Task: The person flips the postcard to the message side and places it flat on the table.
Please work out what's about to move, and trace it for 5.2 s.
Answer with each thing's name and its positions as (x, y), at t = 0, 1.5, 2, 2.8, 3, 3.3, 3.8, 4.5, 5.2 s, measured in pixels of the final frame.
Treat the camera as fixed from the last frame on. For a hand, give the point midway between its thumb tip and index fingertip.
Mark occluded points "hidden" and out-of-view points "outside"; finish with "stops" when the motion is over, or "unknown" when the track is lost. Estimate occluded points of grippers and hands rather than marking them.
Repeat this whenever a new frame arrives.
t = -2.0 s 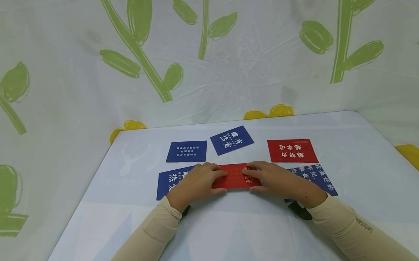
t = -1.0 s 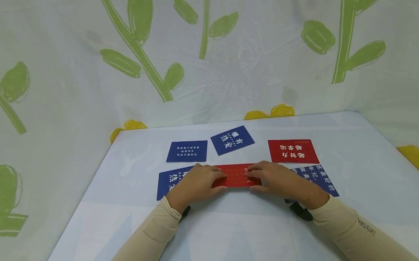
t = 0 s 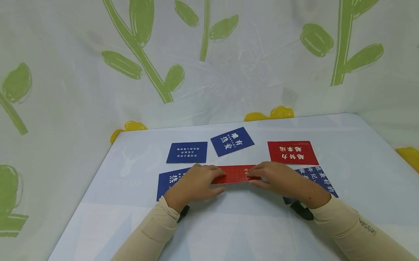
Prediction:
left hand: (224, 183) (212, 173) (212, 172) (213, 167) (212, 167) (211, 166) (211, 167) (215, 170) (216, 173)
right hand: (249, 182) (249, 176) (250, 175) (250, 169) (250, 167) (250, 164) (250, 164) (250, 168) (249, 176)

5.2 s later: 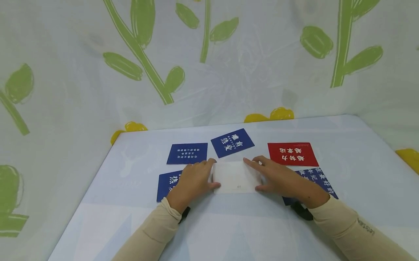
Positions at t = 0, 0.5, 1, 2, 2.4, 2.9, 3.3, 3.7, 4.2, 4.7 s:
left hand: (216, 174) (217, 175) (217, 180) (218, 181) (217, 180) (202, 182) (198, 187) (194, 187) stops
right hand: (249, 177) (249, 180) (250, 183) (248, 189) (248, 190) (248, 189) (248, 189) (248, 189) (248, 189) (233, 186)

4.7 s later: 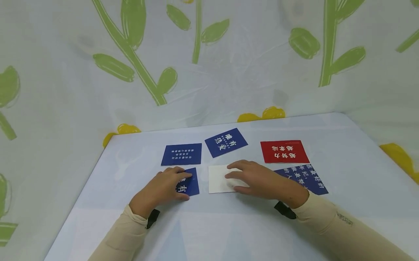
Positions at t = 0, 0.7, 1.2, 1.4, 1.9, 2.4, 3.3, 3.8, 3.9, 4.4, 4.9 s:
blue postcard with large characters and white back: (177, 184) (177, 184) (180, 184) (180, 183) (182, 182) (183, 180) (184, 176) (185, 173) (184, 173) (181, 168) (181, 170)
left hand: (188, 188) (189, 189) (190, 188) (191, 187) (191, 185) (188, 186) (171, 184) (171, 178) (171, 177) (167, 166) (166, 161)
right hand: (228, 186) (201, 183) (202, 189) (202, 190) (200, 191) (200, 189) (201, 183) (202, 177) (202, 176) (203, 170) (200, 166)

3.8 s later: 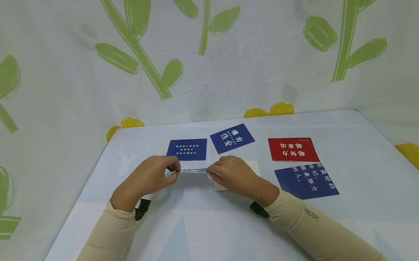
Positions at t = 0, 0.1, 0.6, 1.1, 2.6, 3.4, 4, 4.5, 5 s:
left hand: (175, 176) (175, 174) (172, 163) (171, 158) (176, 162) (177, 166) (178, 168) stops
right hand: (207, 175) (207, 174) (208, 167) (206, 164) (203, 171) (205, 180) (206, 191) stops

